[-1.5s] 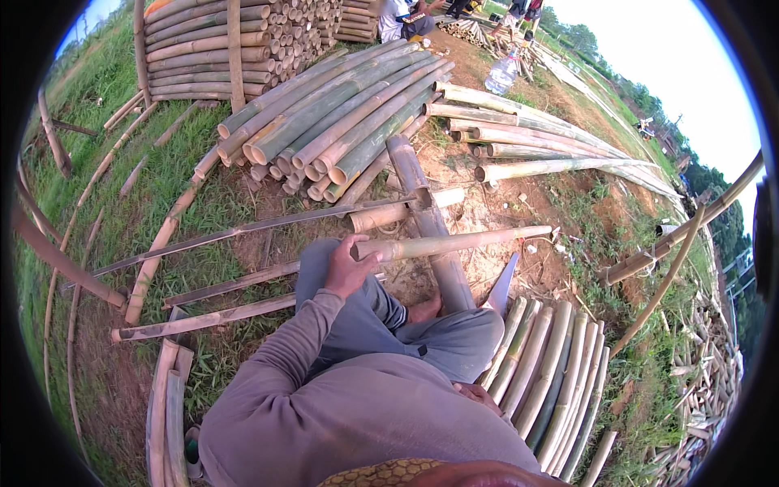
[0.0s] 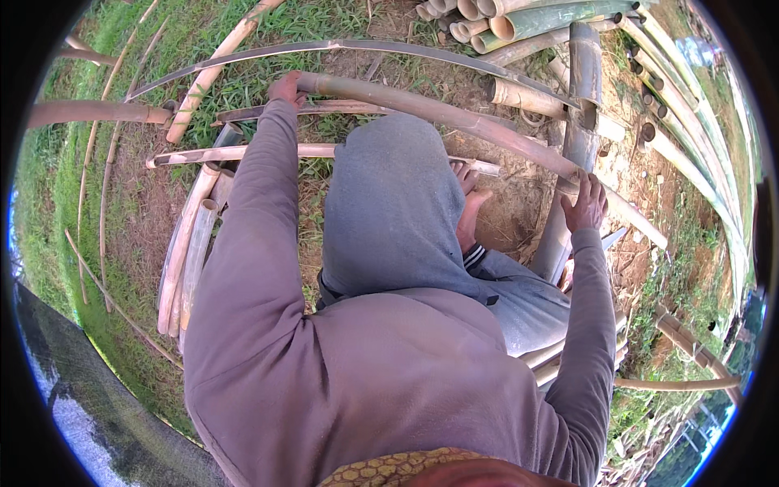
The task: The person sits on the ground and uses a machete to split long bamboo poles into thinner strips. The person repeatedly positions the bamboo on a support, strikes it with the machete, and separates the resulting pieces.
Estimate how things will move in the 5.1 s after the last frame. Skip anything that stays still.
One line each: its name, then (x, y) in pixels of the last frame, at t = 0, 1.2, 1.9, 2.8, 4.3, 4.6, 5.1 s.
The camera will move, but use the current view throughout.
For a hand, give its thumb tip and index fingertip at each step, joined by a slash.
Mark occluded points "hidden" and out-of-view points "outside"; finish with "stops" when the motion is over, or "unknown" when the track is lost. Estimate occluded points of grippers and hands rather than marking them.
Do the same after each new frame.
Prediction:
tan bamboo pole: (469, 122) (469, 93) (450, 85) (450, 85) (525, 99) (540, 106) (529, 92)
pale split bamboo slat: (304, 150) (304, 150) (341, 153) (368, 91) (552, 92) (577, 100) (562, 109)
hand saw with orange handle: (612, 240) (612, 240) (612, 240) (612, 240) (612, 240) (612, 240) (580, 256)
left hand: (298, 69)/(297, 75) (354, 119)/(362, 100) (358, 163)/(355, 149) (456, 122)/(473, 112) (516, 105)/(535, 82) (540, 111)/(551, 92) (510, 101)/(537, 79)
right hand: (564, 199)/(581, 169) (519, 115)/(528, 90) (490, 187)/(495, 168) (556, 152)/(560, 132) (573, 126)/(577, 111) (585, 143)/(599, 131) (534, 277)/(546, 274)

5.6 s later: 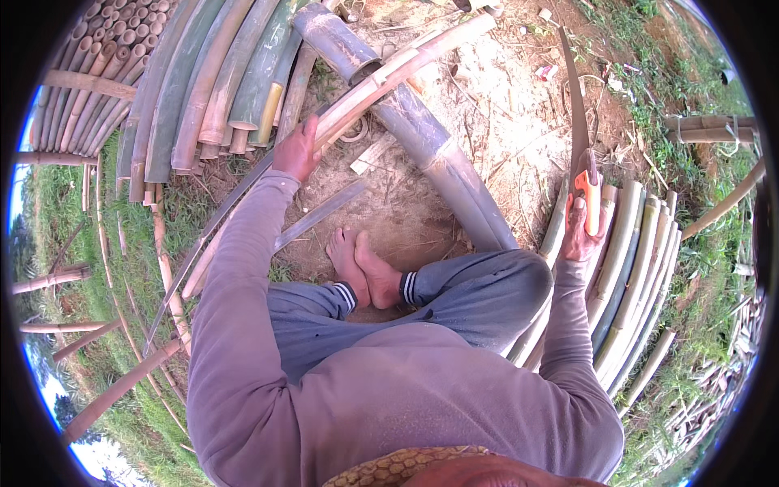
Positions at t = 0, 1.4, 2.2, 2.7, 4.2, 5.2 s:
tan bamboo pole: (353, 97) (336, 112) (336, 106) (322, 127) stops
pale split bamboo slat: (326, 136) (306, 149) (295, 179) stops
hand saw with orange handle: (582, 140) (444, 72) (414, 81) (413, 91) (438, 126) (434, 106)
left hand: (316, 153)/(310, 116) (326, 159)/(318, 132) (334, 127)/(320, 97) (362, 105)/(345, 89) (363, 110)/(348, 93) (367, 96)/(346, 86)
right hand: (577, 197)/(581, 193) (489, 108)/(496, 103) (469, 120)/(478, 105) (475, 132)/(487, 108) (510, 190)/(522, 161) (498, 155)/(508, 134)

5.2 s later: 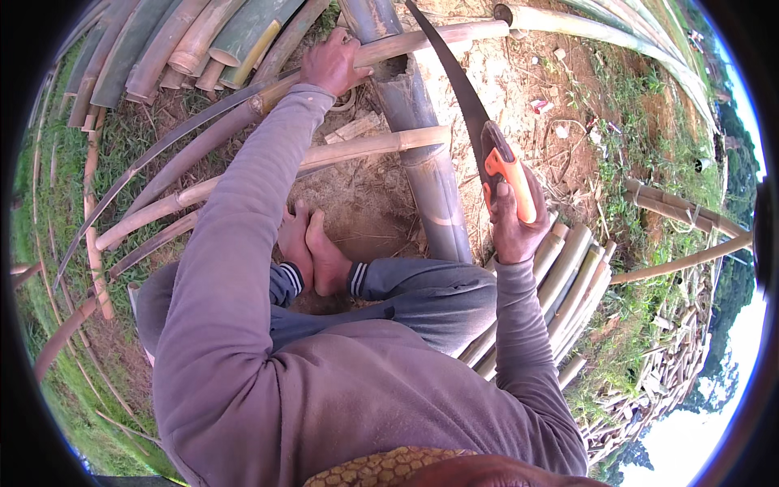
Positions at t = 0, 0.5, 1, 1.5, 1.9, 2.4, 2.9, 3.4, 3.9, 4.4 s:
tan bamboo pole: (298, 83) (292, 84) (289, 86) (288, 82) (278, 83) (285, 89) (279, 87) (274, 84) (280, 85) (284, 87)
hand saw with orange handle: (478, 122) (474, 105) (463, 71) (460, 74) (451, 64) (476, 122) (476, 135) (472, 121) (455, 68) (479, 126)
right hand: (504, 183)/(514, 164) (495, 159)/(503, 141) (481, 111)/(489, 99) (475, 119)/(486, 105) (471, 96)/(482, 85) (498, 179)/(507, 160) (502, 202)/(510, 180) (494, 184)/(503, 166) (476, 105)/(487, 94) (501, 182)/(511, 160)

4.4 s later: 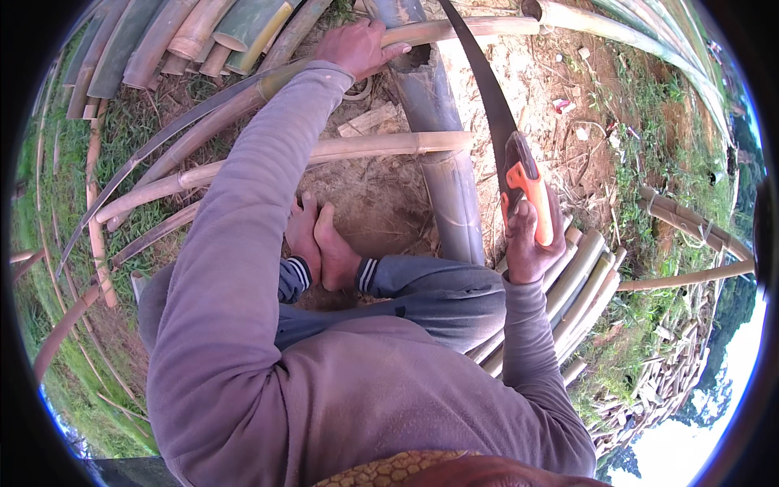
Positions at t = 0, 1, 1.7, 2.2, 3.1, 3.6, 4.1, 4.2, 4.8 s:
tan bamboo pole: (298, 71) (292, 70) outside hidden (554, 301) (529, 302) (529, 314) stops
hand saw with orange handle: (503, 125) (482, 87) (499, 146) stops
short bamboo offcut: hidden hidden (522, 82) (522, 82) (522, 82) (522, 82) (522, 82) (522, 82) (571, 132)
left hand: (403, 45)/(371, 33) (403, 40)/(368, 39) outside unknown
right hand: (525, 192)/(537, 169) (504, 145)/(518, 129) (480, 212)/(516, 196) (233, 184)/(451, 54) (474, 371)/(496, 370) (466, 364)/(477, 368) (527, 166)/(539, 156) (525, 131)/(535, 120) (550, 150)/(558, 159)

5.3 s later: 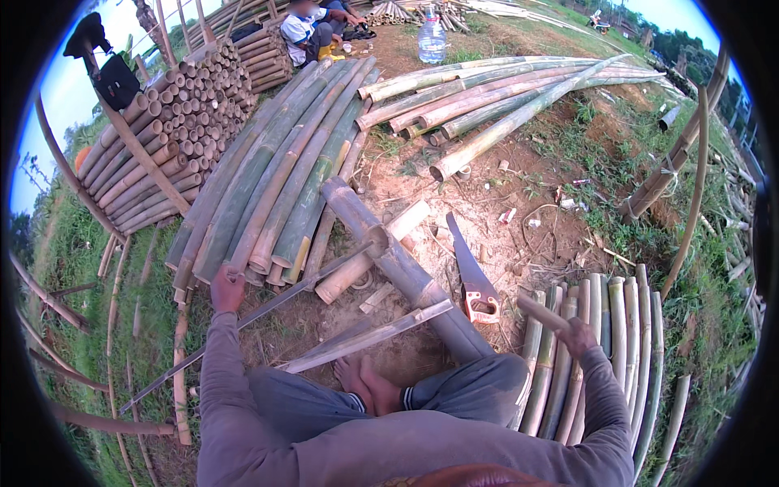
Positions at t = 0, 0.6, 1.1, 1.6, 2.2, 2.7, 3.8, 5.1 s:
short bamboo offcut: (544, 315) (520, 395) hidden hidden hidden hidden hidden hidden
long green bamboo pole: (523, 112) (523, 112) (523, 112) (523, 112) (523, 112) (523, 112) (523, 112) (582, 154)
right hand: (575, 324)/(582, 322) (530, 384)/(533, 381) unknown

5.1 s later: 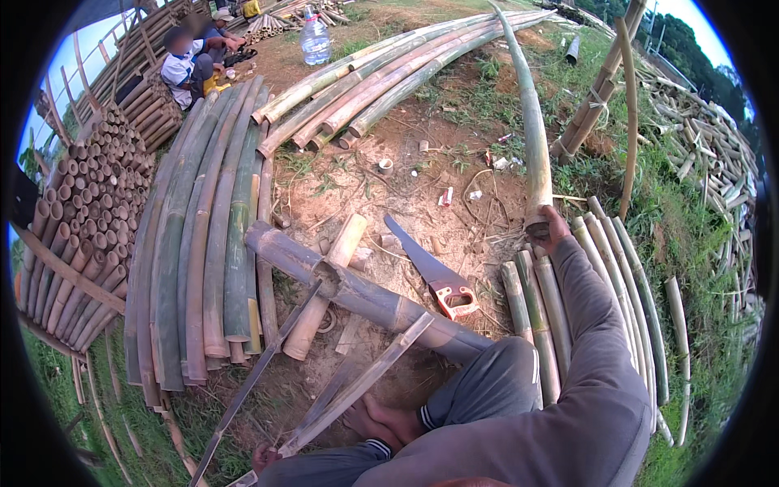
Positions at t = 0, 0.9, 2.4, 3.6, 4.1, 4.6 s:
long green bamboo pole: (533, 122) (431, 206) (369, 275) (277, 408) (335, 351) (324, 343)
left hand: (270, 447)/(264, 442) (362, 385)/(350, 356) outside (229, 482)/(232, 456) outside (264, 440)/(232, 406)
right hand: (540, 207)/(533, 212) (371, 404)/(367, 395) (346, 287)/(343, 292) (346, 283)/(339, 291) (372, 294)/(369, 297) (262, 387)/(270, 389)

